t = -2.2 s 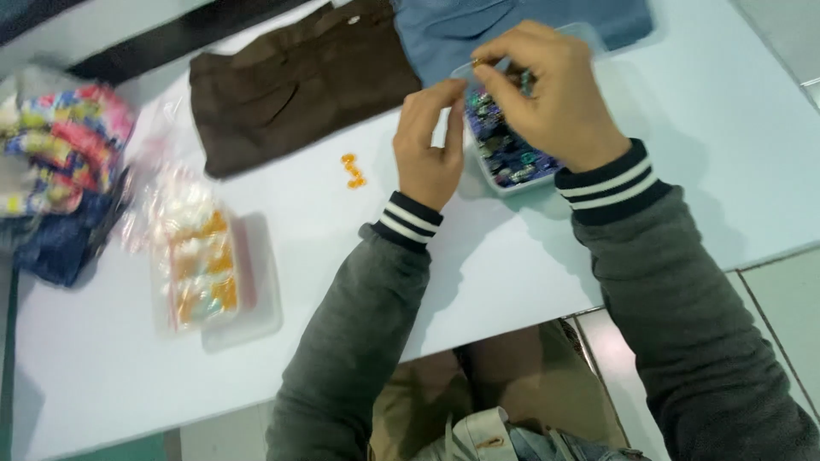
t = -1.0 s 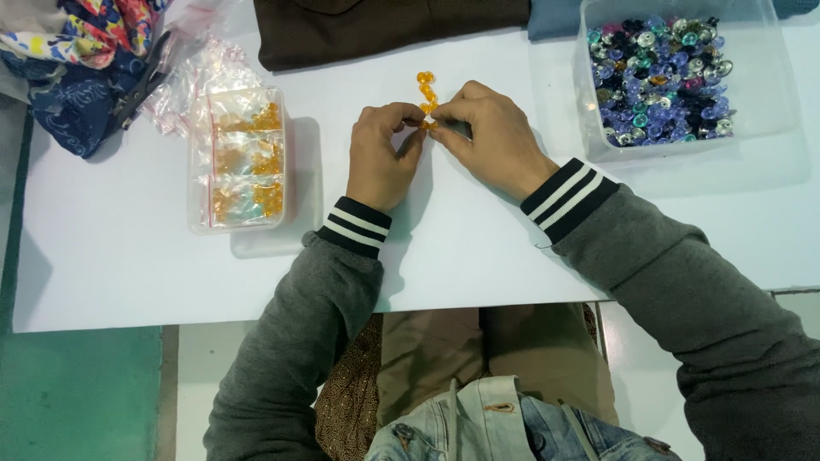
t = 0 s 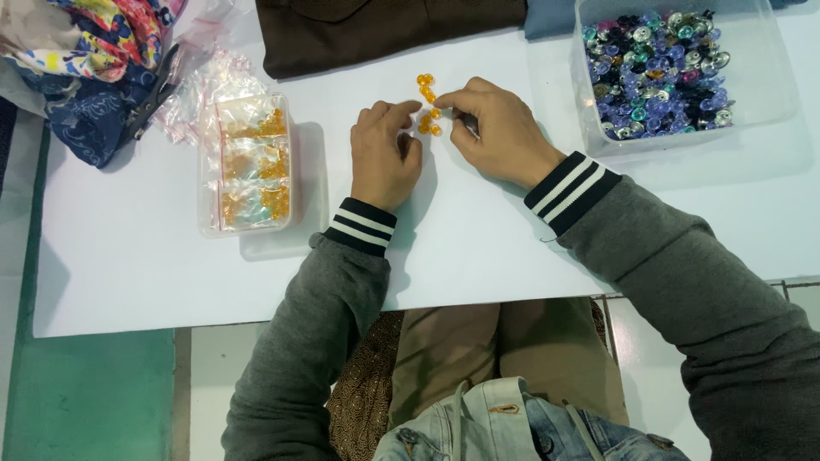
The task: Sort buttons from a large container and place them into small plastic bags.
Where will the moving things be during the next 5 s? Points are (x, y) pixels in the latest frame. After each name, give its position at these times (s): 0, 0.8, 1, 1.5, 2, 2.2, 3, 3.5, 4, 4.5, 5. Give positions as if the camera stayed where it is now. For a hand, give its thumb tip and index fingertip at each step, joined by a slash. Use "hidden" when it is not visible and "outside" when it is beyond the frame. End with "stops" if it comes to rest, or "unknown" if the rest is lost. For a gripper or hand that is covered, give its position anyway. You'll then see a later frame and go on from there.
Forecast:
small clear zip bag: hidden hidden hidden hidden (169, 99) (109, 106) (504, 16) (464, 30) (459, 60) (453, 59) (468, 64)
left hand: (408, 139)/(419, 105) (402, 123)/(400, 70) (399, 119)/(395, 79) (149, 102)/(146, 112) (144, 118)/(145, 126) (79, 114)/(70, 115) (469, 57)/(463, 32) (445, 44)/(449, 53) (473, 61)/(468, 63) (471, 60)/(466, 73) (468, 58)/(471, 46)
right hand: (456, 121)/(436, 104) (452, 101)/(433, 66) (462, 110)/(447, 69) (459, 115)/(450, 78) (466, 117)/(458, 80) (463, 119)/(456, 81) (495, 37)/(492, 60) (482, 48)/(525, 11) (469, 71)/(464, 56) (480, 72)/(464, 60) (486, 71)/(475, 49)

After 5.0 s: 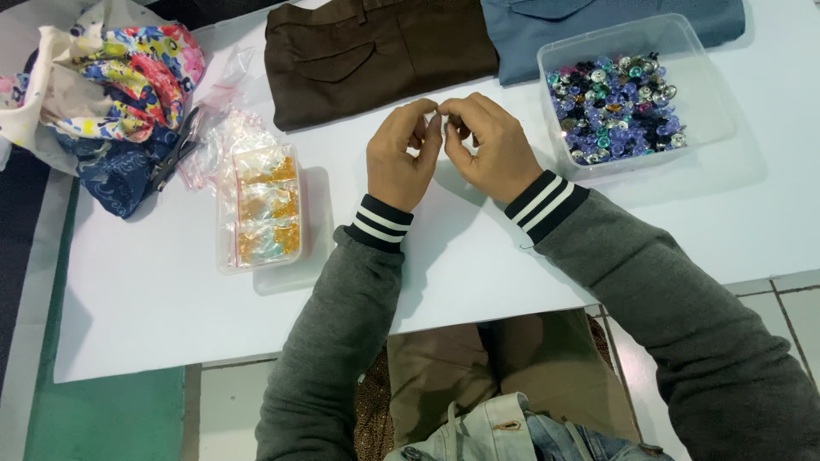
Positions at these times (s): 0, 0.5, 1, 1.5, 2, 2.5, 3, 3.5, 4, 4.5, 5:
small clear zip bag: (433, 123) (439, 119) (437, 124) (424, 128) (372, 117) (386, 120) (393, 120) (369, 106) (379, 113) (397, 116) (371, 108)
left hand: (432, 118)/(433, 108) (438, 128)/(437, 94) (454, 131)/(441, 99) (442, 131)/(426, 98) (389, 122)/(365, 97) (408, 129)/(386, 100) (415, 124)/(391, 95) (392, 110)/(362, 86) (401, 121)/(374, 94) (417, 122)/(395, 92) (397, 107)/(367, 84)
right hand: (449, 127)/(438, 110) (459, 107)/(449, 101) (449, 113)/(447, 110) (446, 102)/(439, 115) (418, 132)/(398, 129) (425, 109)/(420, 110) (419, 97)/(405, 85) (402, 138)/(401, 124) (420, 132)/(417, 140) (407, 96)/(403, 82) (415, 173)/(412, 139)

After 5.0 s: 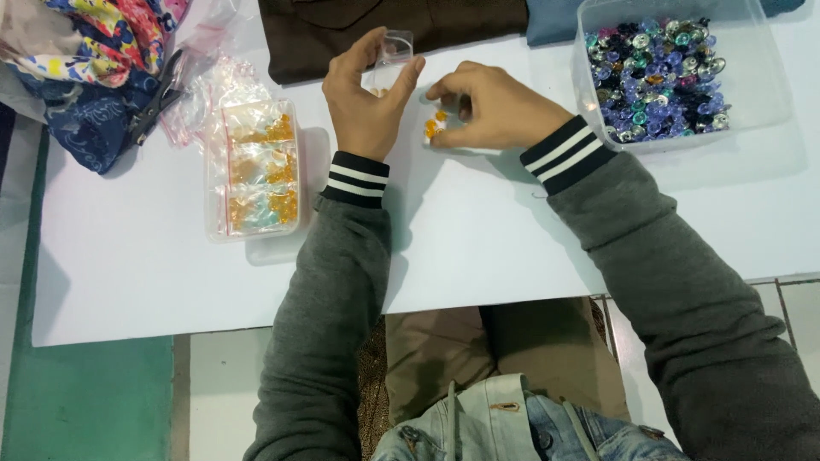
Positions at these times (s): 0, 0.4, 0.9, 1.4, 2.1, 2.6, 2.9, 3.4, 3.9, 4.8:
small clear zip bag: (389, 61) (395, 67) (417, 76) (389, 61) (406, 74) (427, 86) (442, 87) (430, 81) (460, 92) (455, 100)
bunch of orange buttons: (436, 125) (434, 128) (431, 128) (380, 84) (393, 96) (417, 103) (418, 89) (419, 68) (473, 79) (465, 102)
left hand: (420, 62)/(386, 33) (424, 70)/(394, 42) (443, 83)/(418, 49) (420, 59)/(390, 29) (436, 79)/(409, 43) (451, 92)/(439, 50) (454, 98)/(453, 59) (443, 104)/(448, 101) (415, 106)/(425, 97) (422, 96)/(421, 108)
right hand: (433, 140)/(431, 101) (447, 122)/(442, 118) (457, 70)/(453, 61) (446, 81)/(443, 72) (451, 69)/(451, 71) (439, 85)/(448, 79) (460, 76)/(459, 98) (474, 115)/(449, 112) (462, 113)/(448, 99) (474, 89)/(464, 87)

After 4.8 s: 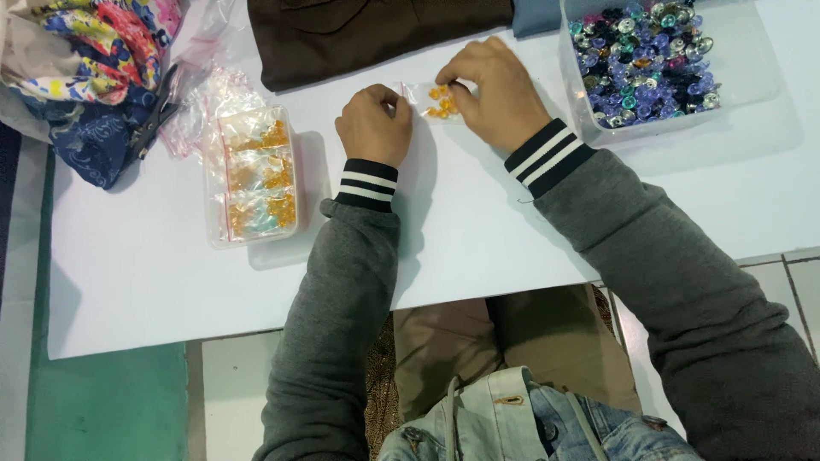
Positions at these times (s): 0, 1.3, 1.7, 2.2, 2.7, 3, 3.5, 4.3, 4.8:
small clear zip bag: (433, 101) (457, 103) (457, 70) (271, 106) (262, 124) (269, 120) (285, 115) stops
bunch of orange buttons: (442, 102) (460, 123) (450, 97) (247, 107) (245, 121) (252, 121) (270, 119) stops
left hand: (400, 99)/(401, 111) (425, 84)/(427, 91) (444, 87)/(438, 70) (248, 114)/(227, 101) (238, 126)/(220, 110) (255, 140)/(224, 114) (389, 199)/(378, 182) (379, 173)/(368, 146) (387, 191)/(373, 163)
right hand: (448, 90)/(439, 88) (443, 97)/(431, 78) (452, 56)/(460, 48) (291, 110)/(296, 98) (272, 131)/(261, 106) (278, 145)/(272, 109) (356, 96)/(369, 60) (408, 161)/(414, 120) (438, 207)/(442, 167)

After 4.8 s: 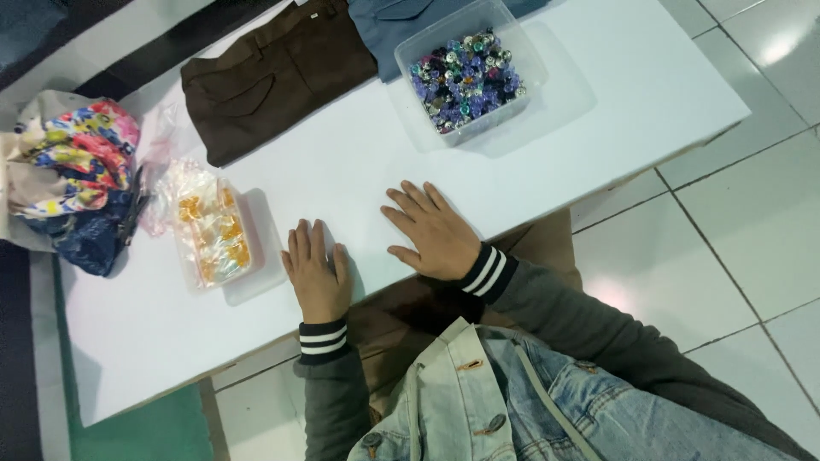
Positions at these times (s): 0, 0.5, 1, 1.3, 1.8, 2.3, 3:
dark amber button: hidden hidden hidden hidden (489, 73) (504, 62) (469, 31)
left hand: (339, 246)/(320, 223) (409, 117)/(408, 99) (429, 99)/(432, 87) (431, 97)/(434, 82) (447, 67)/(452, 58) (456, 93)/(466, 103) (455, 53)/(454, 42)
right hand: (388, 250)/(383, 211) (432, 232)/(420, 214) (499, 99)/(480, 83) (516, 68)/(496, 61) (508, 76)/(496, 79) (509, 73)/(525, 80) (472, 60)/(461, 35)

